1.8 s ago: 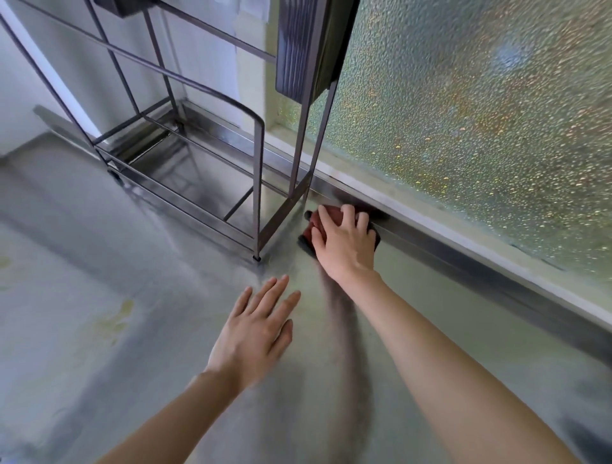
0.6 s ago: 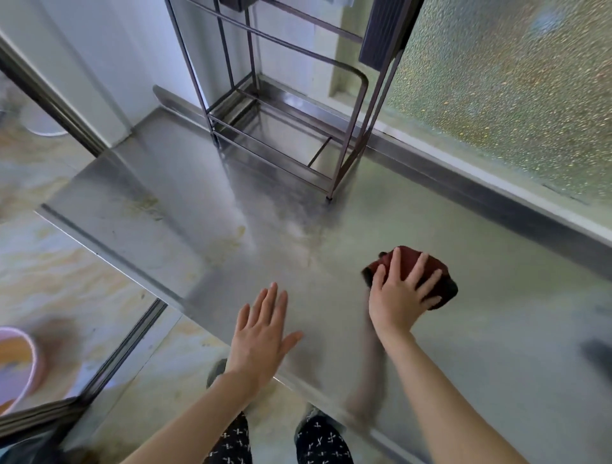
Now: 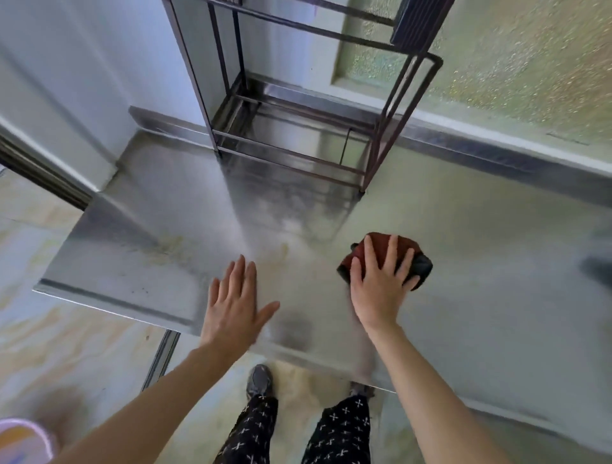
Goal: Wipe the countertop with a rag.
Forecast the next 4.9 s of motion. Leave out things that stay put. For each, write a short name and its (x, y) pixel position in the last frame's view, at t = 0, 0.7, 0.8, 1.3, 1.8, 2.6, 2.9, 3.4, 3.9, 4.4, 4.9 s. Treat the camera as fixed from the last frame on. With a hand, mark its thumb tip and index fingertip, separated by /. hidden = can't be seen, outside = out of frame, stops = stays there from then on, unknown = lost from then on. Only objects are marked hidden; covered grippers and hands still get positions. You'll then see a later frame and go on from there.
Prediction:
red and black rag: (384, 260) (348, 327) (379, 333) (317, 288) (283, 249) (294, 216) (252, 231) (256, 219) (242, 207) (209, 188) (150, 187)
left hand: (279, 295)/(247, 257) (277, 298)/(250, 258) (276, 298)/(249, 258) (234, 285)/(215, 245) (233, 280)/(215, 242) (193, 275)/(155, 231) (194, 273)/(153, 227) (138, 236)/(139, 216) (108, 242)/(120, 219) (74, 237)/(95, 216) (79, 243)/(96, 219)
right hand: (357, 257)/(366, 239) (321, 340)/(325, 310) (348, 341)/(356, 314) (287, 301)/(295, 274) (255, 266)/(261, 239) (263, 225)/(273, 210) (227, 249)/(228, 225) (227, 228)/(239, 208) (212, 212)/(225, 192) (183, 192)/(194, 169) (148, 176)/(158, 157)

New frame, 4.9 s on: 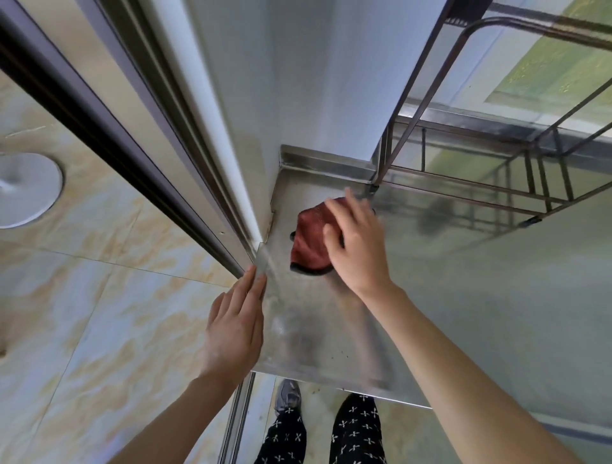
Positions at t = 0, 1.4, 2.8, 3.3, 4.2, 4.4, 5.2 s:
red and black rag: (323, 235) (327, 209) (321, 309) (419, 340) (511, 371) (551, 357) outside
left hand: (258, 305)/(263, 274) (342, 224)/(339, 203) (336, 333)/(326, 302) (440, 371)/(427, 337) (505, 376)/(482, 329) (558, 371)/(521, 324) outside/(603, 379)
right hand: (326, 224)/(326, 201) (423, 269)/(421, 246) (518, 344)/(518, 317) (547, 363)/(553, 333) outside outside outside

